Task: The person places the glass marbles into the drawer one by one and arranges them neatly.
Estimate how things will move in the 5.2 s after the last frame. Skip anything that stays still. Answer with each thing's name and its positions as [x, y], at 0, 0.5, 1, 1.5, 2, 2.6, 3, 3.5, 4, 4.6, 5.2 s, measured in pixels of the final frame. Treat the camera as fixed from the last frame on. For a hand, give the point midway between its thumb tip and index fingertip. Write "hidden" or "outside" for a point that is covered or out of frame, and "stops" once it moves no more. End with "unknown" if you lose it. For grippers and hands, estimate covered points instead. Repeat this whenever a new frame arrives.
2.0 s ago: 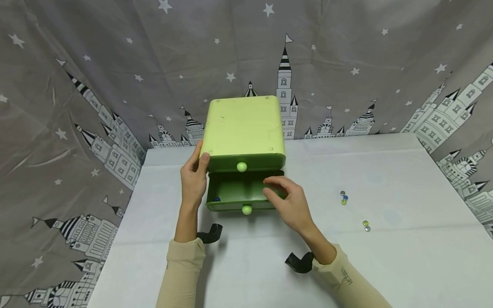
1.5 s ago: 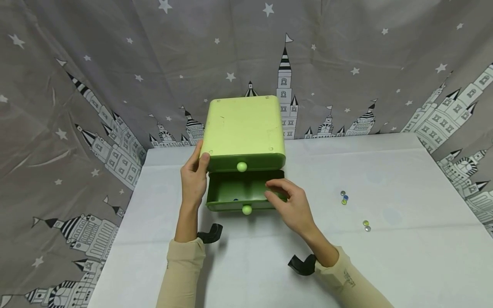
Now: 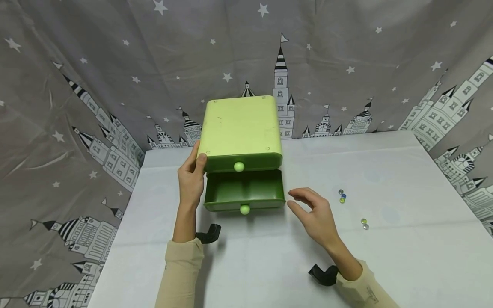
yellow-green glass marble: [342, 201] [342, 201] [342, 201] [342, 201] [342, 201] [342, 201] [342, 201] [342, 201] [339, 201] [337, 204] [334, 207]
right hand: [279, 198] [291, 201] [304, 203] [316, 201] [322, 199] [328, 198] [329, 198] [329, 200] [329, 200] [325, 203] [324, 205]

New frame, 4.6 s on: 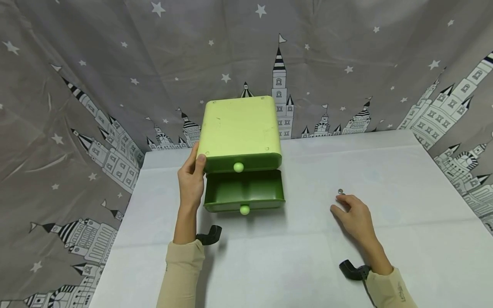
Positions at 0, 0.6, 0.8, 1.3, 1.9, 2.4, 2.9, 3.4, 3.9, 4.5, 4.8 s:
yellow-green glass marble: [336, 203] [333, 207] [333, 207] [334, 206] [333, 205] [334, 204] [334, 201] [334, 197] [330, 194] [301, 190] [284, 189]
right hand: [325, 202] [324, 204] [324, 205] [324, 206] [324, 205] [324, 205] [324, 200] [323, 197] [319, 196] [291, 193] [274, 191]

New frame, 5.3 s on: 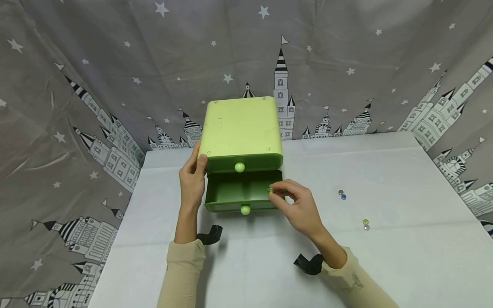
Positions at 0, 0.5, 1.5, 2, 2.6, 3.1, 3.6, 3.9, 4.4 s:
right hand: [260, 192] [256, 190] [257, 187] [260, 189] [275, 190] [287, 194] [303, 198] [311, 199] [321, 199]

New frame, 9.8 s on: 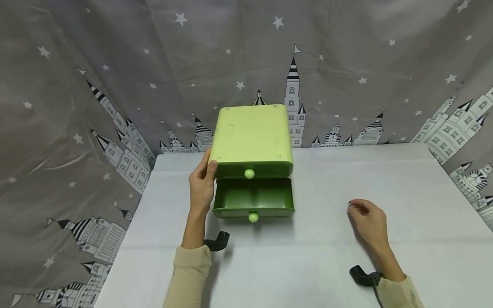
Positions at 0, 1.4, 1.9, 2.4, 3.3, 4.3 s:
blue glass marble: [350, 204] [324, 200] [315, 202] [311, 201] [309, 201] [299, 200]
right hand: [341, 205] [314, 201] [305, 203] [301, 203] [298, 202] [289, 201]

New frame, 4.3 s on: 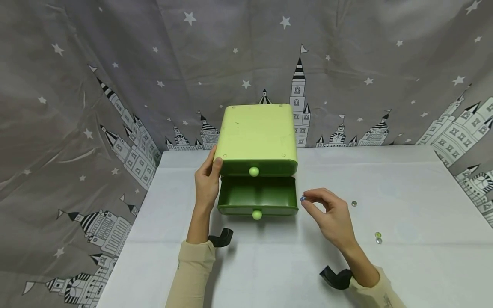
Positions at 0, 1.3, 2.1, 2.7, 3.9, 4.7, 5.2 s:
blue glass marble: [303, 198] [288, 194] [271, 203] hidden hidden hidden hidden
right hand: [293, 199] [278, 195] [277, 197] [282, 199] [305, 205] [327, 206] [334, 203]

